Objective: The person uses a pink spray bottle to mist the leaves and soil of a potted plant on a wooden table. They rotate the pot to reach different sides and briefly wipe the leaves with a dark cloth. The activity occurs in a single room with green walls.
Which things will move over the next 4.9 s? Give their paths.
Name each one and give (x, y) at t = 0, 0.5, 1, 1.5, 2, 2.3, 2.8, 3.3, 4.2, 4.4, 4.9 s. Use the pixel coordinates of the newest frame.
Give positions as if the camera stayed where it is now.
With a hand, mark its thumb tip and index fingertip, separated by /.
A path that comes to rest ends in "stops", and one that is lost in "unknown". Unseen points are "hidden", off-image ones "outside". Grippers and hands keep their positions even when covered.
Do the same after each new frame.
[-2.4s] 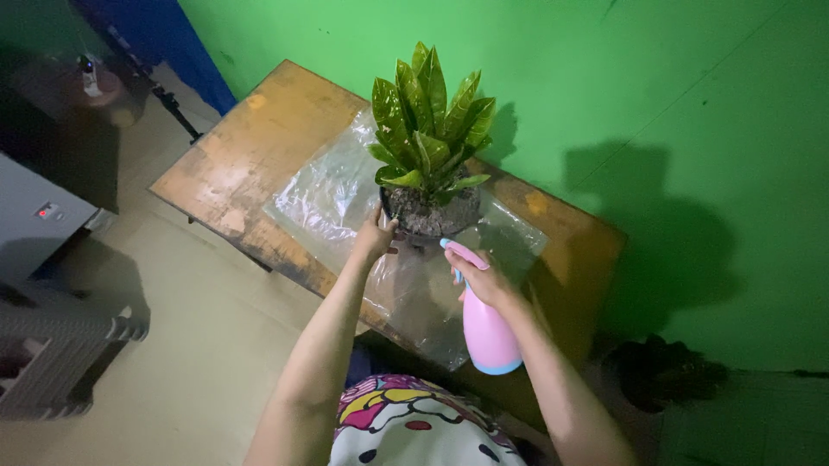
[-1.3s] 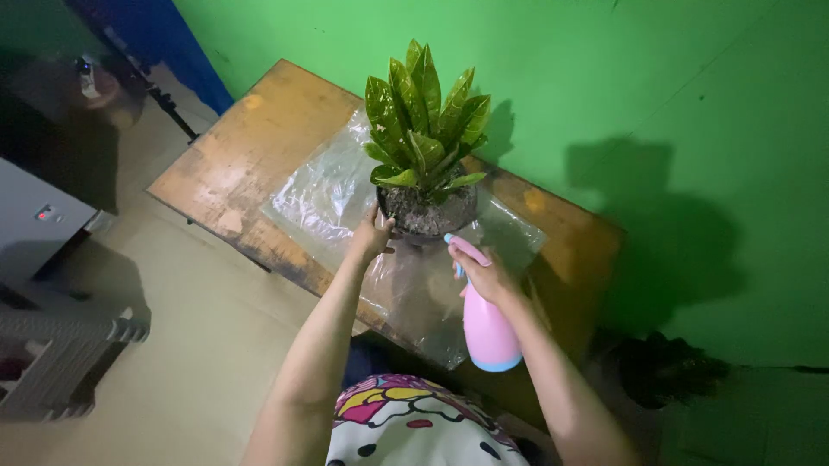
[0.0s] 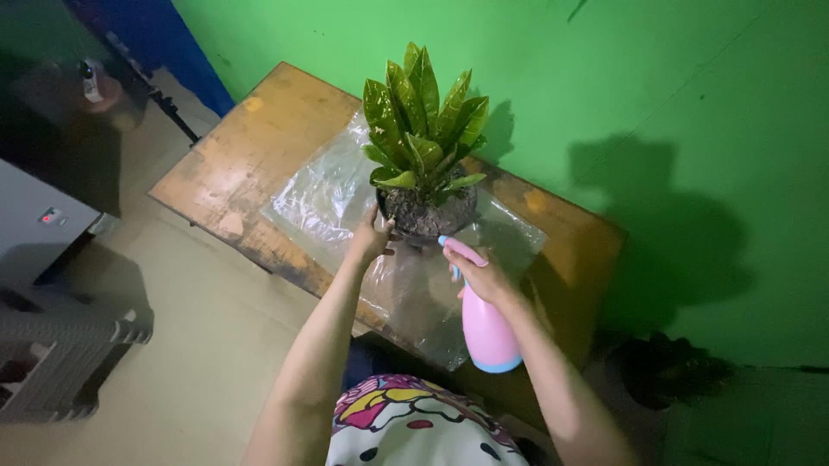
pink spray bottle: (484, 315) (470, 300) (465, 300) (490, 312) (495, 323) (496, 310) (492, 319) (498, 322) (499, 315) (500, 310) (504, 318)
right hand: (444, 251)/(447, 267) (439, 235)/(440, 250) (437, 234)/(438, 253) (454, 246)/(457, 265) (457, 254)/(457, 269) (464, 246)/(461, 250) (454, 253)/(455, 266) (463, 252)/(463, 264) (474, 242)/(472, 259) (484, 238)/(479, 255) (481, 244)/(475, 252)

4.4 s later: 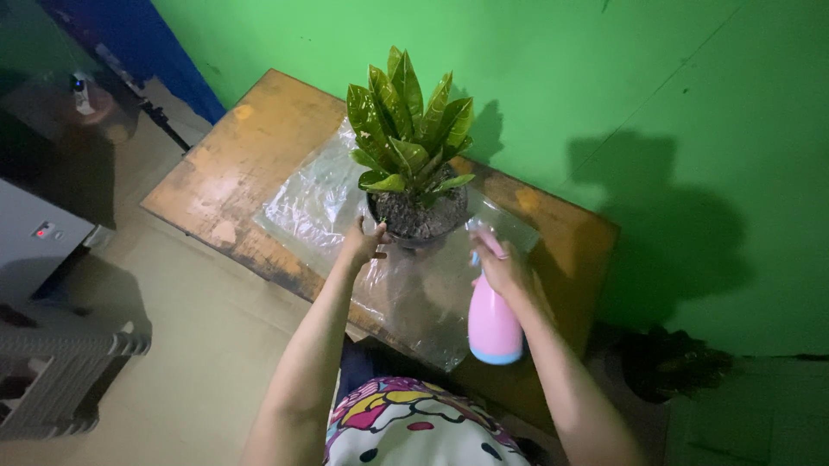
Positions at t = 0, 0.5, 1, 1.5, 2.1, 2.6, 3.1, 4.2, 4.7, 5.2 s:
right hand: (473, 236)/(470, 254) (471, 242)/(466, 250) (467, 241)/(463, 252) (470, 245)/(470, 257) (473, 243)/(468, 257) (470, 241)/(466, 254) (474, 233)/(469, 247) (479, 227)/(473, 248) (473, 232)/(468, 246) (456, 238)/(455, 251)

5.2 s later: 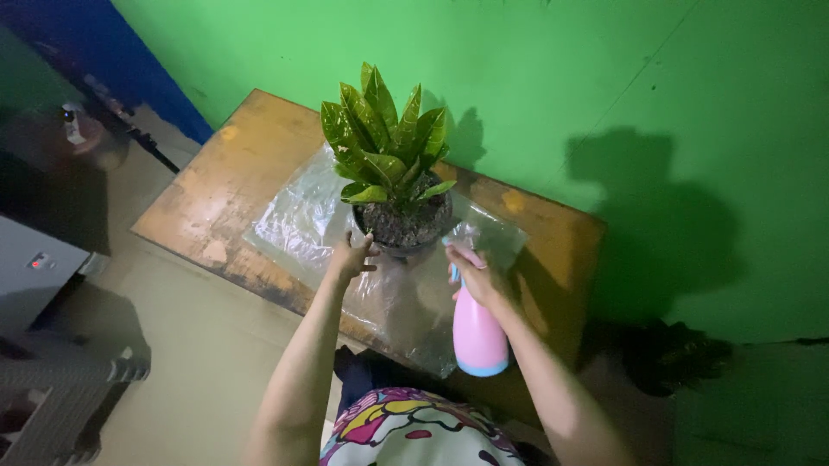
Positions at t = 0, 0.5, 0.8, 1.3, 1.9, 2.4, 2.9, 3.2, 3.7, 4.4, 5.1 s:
pink spray bottle: (475, 320) (474, 319) (472, 305) (477, 312) (485, 316) (489, 265) (492, 257) stops
leafy plant in a black pot: (396, 192) (396, 192) (396, 192) (396, 192) (396, 192) (396, 192) (396, 192) (396, 192) (407, 204) (414, 201) (401, 202)
left hand: (370, 231)/(347, 232) (369, 231)/(347, 233) (368, 231)/(346, 233) (369, 233)/(347, 233) (371, 232)/(349, 232) (375, 237)/(352, 226) (374, 236)/(355, 221) (381, 236)/(358, 218) (378, 240)/(359, 222) (368, 206)/(359, 206) (378, 194)/(382, 181)
right hand: (445, 248)/(445, 261) (446, 253)/(442, 260) (456, 246)/(451, 255) (460, 243)/(456, 255) (462, 246)/(458, 254) (484, 233)/(497, 219) (473, 267)/(516, 212) (497, 205)/(504, 177) (454, 193)/(451, 191) (450, 218)/(456, 221) (411, 251)/(432, 252)

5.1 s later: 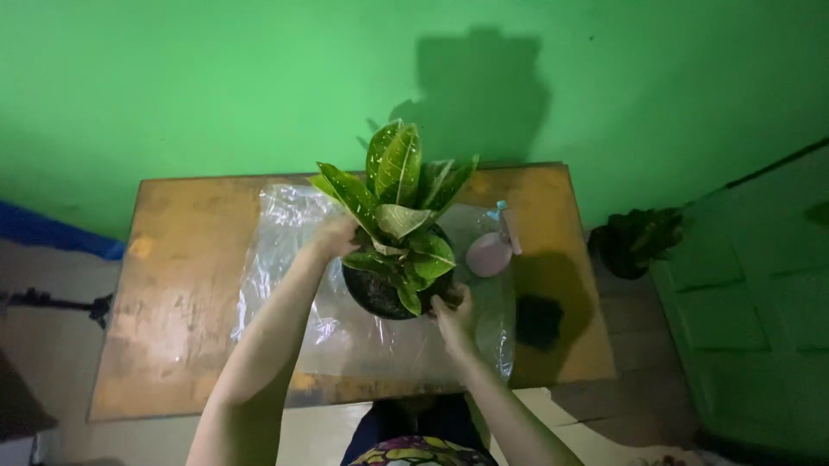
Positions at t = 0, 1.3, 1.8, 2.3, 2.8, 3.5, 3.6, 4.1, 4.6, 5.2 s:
pink spray bottle: (494, 249) (491, 258) (449, 348) (430, 369) (434, 358) (443, 357) (448, 364) (459, 366) (465, 366) (468, 373)
left hand: (364, 244)/(359, 228) (357, 294)/(349, 283) (365, 295)/(347, 278) (367, 302)/(349, 283) stops
right hand: (435, 294)/(451, 284) (491, 259)/(495, 230) (414, 331)/(411, 319) (373, 352)/(378, 354) (393, 328)/(396, 329) (404, 322)/(406, 327) (403, 329)/(405, 336) (408, 329)/(412, 337) (419, 328)/(420, 330) (419, 343)/(417, 343)

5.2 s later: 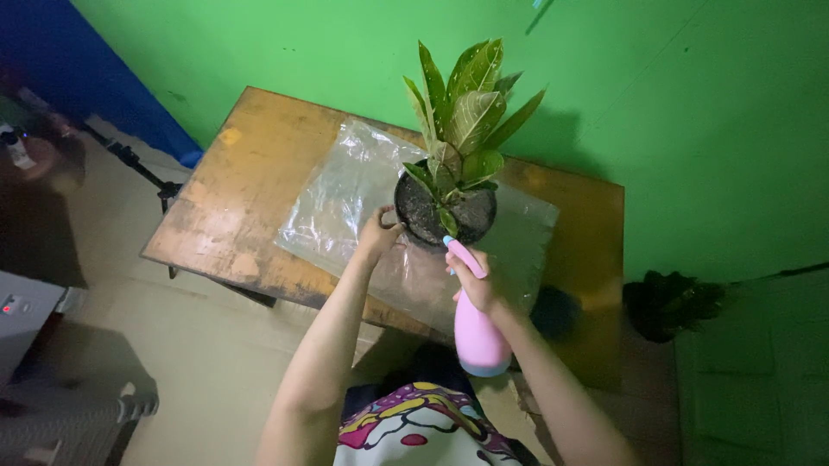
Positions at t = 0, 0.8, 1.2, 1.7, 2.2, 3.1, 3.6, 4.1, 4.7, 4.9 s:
pink spray bottle: (478, 321) (484, 326) (482, 323) (482, 322) (491, 328) (495, 325) (522, 310) (538, 308) (539, 306) (547, 312)
left hand: (408, 226)/(396, 207) (407, 227)/(395, 206) (406, 226)/(394, 207) (406, 227)/(395, 207) (408, 228)/(395, 207) (410, 226)/(399, 206) (404, 234)/(391, 225) (411, 238)/(388, 222) stops
right hand: (448, 257)/(445, 261) (450, 266)/(449, 273) (446, 264)/(446, 270) (450, 260)/(450, 267) (456, 267)/(455, 272) (460, 267)/(458, 270) (473, 257)/(471, 263) (479, 264)/(481, 273) (484, 267)/(486, 275) (487, 272)/(492, 282)

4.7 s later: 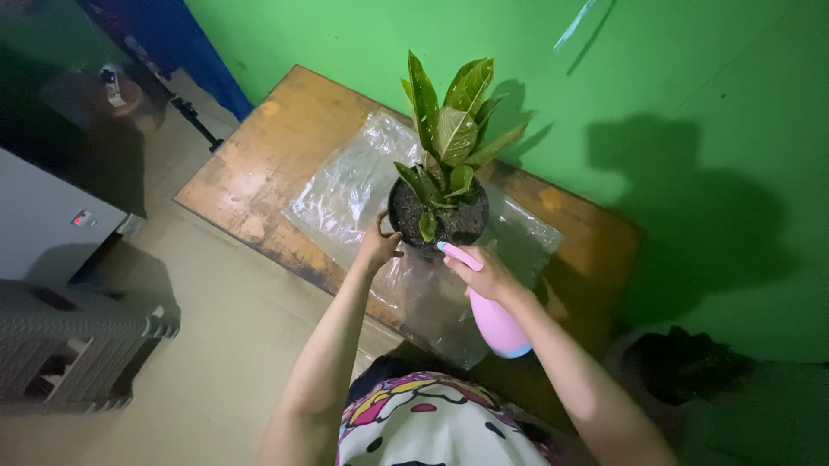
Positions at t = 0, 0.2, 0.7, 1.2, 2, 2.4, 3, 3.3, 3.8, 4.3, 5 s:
pink spray bottle: (494, 313) (500, 320) (507, 322) (517, 298) (514, 303) (516, 314) (510, 315) (508, 321) (502, 313) stops
left hand: (401, 232)/(385, 208) (400, 233)/(384, 209) (395, 234)/(379, 211) (397, 235)/(381, 212) (398, 238)/(381, 214) (397, 237)/(376, 219) (397, 238)/(377, 222) stops
right hand: (450, 265)/(452, 274) (451, 271)/(457, 281) (459, 267)/(461, 276) (455, 259)/(464, 266) (456, 261)/(465, 270) (463, 262)/(471, 276) (471, 253)/(476, 273) (469, 258)/(471, 269) (469, 253)/(471, 264) (465, 256)/(467, 272) (475, 253)/(476, 263)

